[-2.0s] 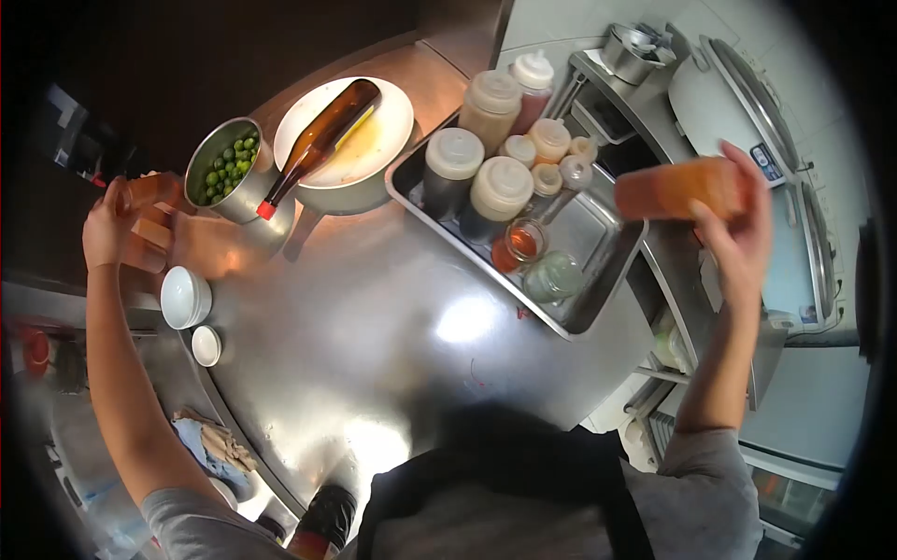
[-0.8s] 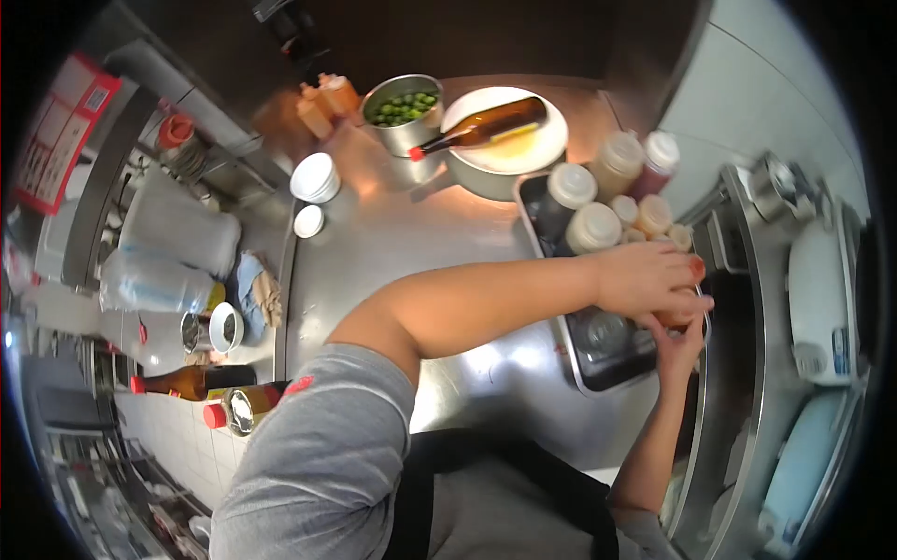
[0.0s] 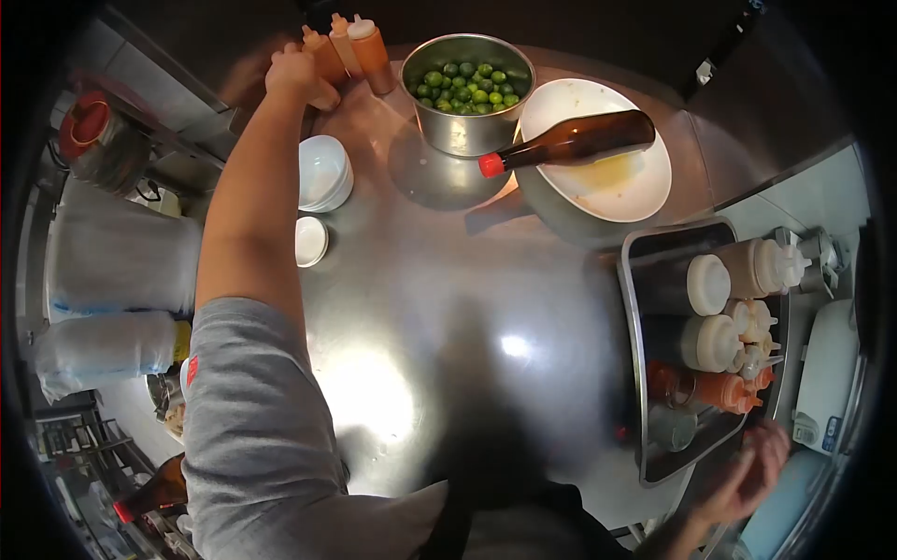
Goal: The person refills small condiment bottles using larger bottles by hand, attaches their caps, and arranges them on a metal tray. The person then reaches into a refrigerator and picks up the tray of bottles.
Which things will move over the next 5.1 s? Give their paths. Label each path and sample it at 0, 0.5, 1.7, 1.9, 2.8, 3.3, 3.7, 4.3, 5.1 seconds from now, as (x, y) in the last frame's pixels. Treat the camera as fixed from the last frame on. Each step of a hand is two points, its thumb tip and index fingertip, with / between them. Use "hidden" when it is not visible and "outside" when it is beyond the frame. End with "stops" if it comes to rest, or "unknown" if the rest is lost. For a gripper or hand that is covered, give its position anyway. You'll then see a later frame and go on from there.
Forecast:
pale orange sauce squeeze bottle: (317, 90) (453, 190) (466, 271) (452, 273) (755, 389) stops
pair of orange squeeze bottles, one white-capped: (363, 55) (363, 55) (367, 65) (339, 53) (737, 447) (734, 423) (726, 415) stops
pale orange sauce squeeze bottle: (325, 57) (325, 57) (325, 57) (325, 57) (325, 57) (325, 57) (325, 57) (332, 71) (735, 251)
left hand: (308, 86)/(309, 64) (420, 182)/(465, 123) (370, 64)/(352, 38) (355, 48)/(335, 29) (739, 480)/(758, 447) (724, 453)/(762, 437) (736, 218)/(807, 142) (337, 56)/(325, 20) (806, 409)/(842, 364)
right hand: (749, 452)/(763, 441) (420, 242)/(468, 166) (448, 302)/(476, 253) (447, 318)/(481, 270) (743, 432)/(769, 415) (722, 431)/(755, 419) (693, 507)/(714, 506) (555, 457)/(562, 440) (560, 481)/(569, 467)

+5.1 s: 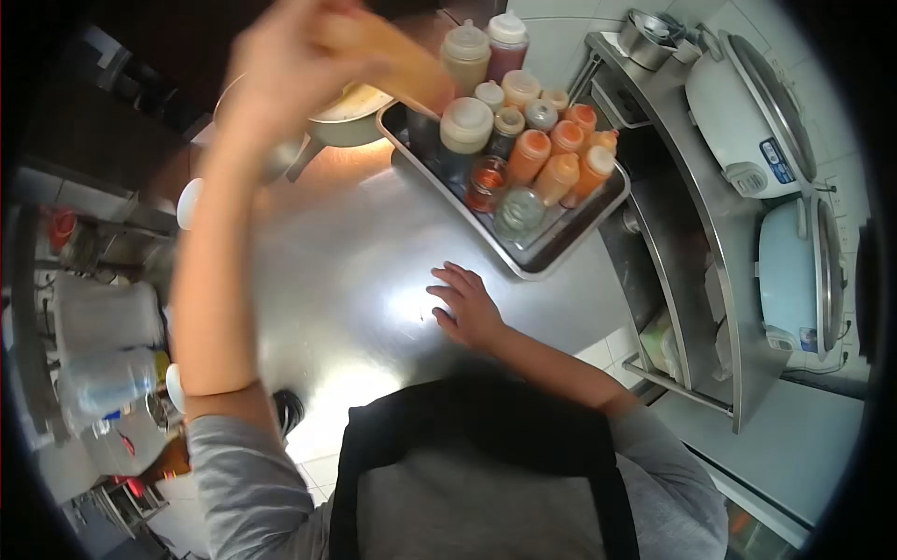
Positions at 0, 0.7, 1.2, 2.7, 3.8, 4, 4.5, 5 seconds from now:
pale orange sauce squeeze bottle: (388, 59) (531, 212) (531, 212) (531, 212) hidden hidden hidden hidden
glass refrigerator door: hidden hidden hidden (726, 514) (726, 514) (751, 526) (730, 549) outside
left hand: (371, 57)/(351, 19) (518, 275)/(521, 239) (336, 269)/(298, 247) (590, 519)/(589, 521) (511, 521)/(511, 515) (519, 531)/(519, 523) (504, 531)/(495, 521) outside
right hand: (440, 312)/(432, 292) (583, 214)/(605, 205) (570, 235)/(597, 225) (666, 525)/(667, 521) unknown

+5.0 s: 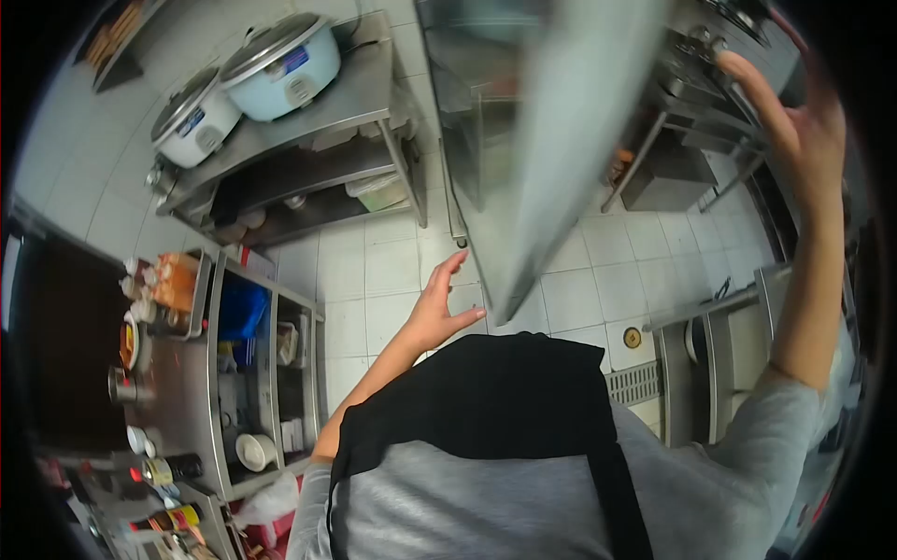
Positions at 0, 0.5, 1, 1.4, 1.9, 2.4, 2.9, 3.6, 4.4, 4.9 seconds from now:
glass refrigerator door: (540, 140) (323, 115) (334, 114) (537, 150) stops
left hand: (483, 309)/(463, 258) (305, 238)/(288, 236) (447, 260)/(436, 252) (516, 133)/(520, 116) (511, 101)/(507, 96) (526, 102)/(519, 94) (486, 85)/(480, 81) (488, 91)/(484, 82) (529, 99)/(527, 91) (479, 78)/(476, 69)

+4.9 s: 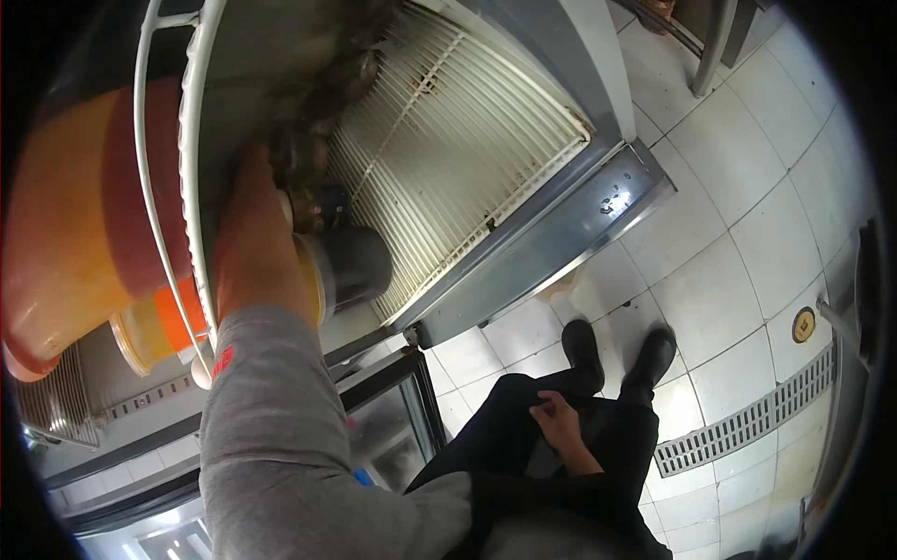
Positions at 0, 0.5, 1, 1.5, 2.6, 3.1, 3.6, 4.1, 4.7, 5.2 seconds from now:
glass refrigerator door: (385, 434) (385, 434) (385, 434) (385, 434) (385, 434) (385, 434) (385, 434) outside outside outside
left hand: (261, 134)/(247, 126) (331, 90)/(314, 84) (266, 117)/(249, 117) (267, 125)/(249, 129) (358, 84)/(345, 74) (391, 224)/(372, 207) outside outside (335, 555)/(327, 550) (351, 558)/(352, 554)
right hand: (532, 410)/(541, 395) (536, 409)/(545, 395) (530, 402)/(541, 389) (537, 407)/(547, 395) (533, 404)/(543, 393) (564, 427)/(571, 411) outside outside outside outside

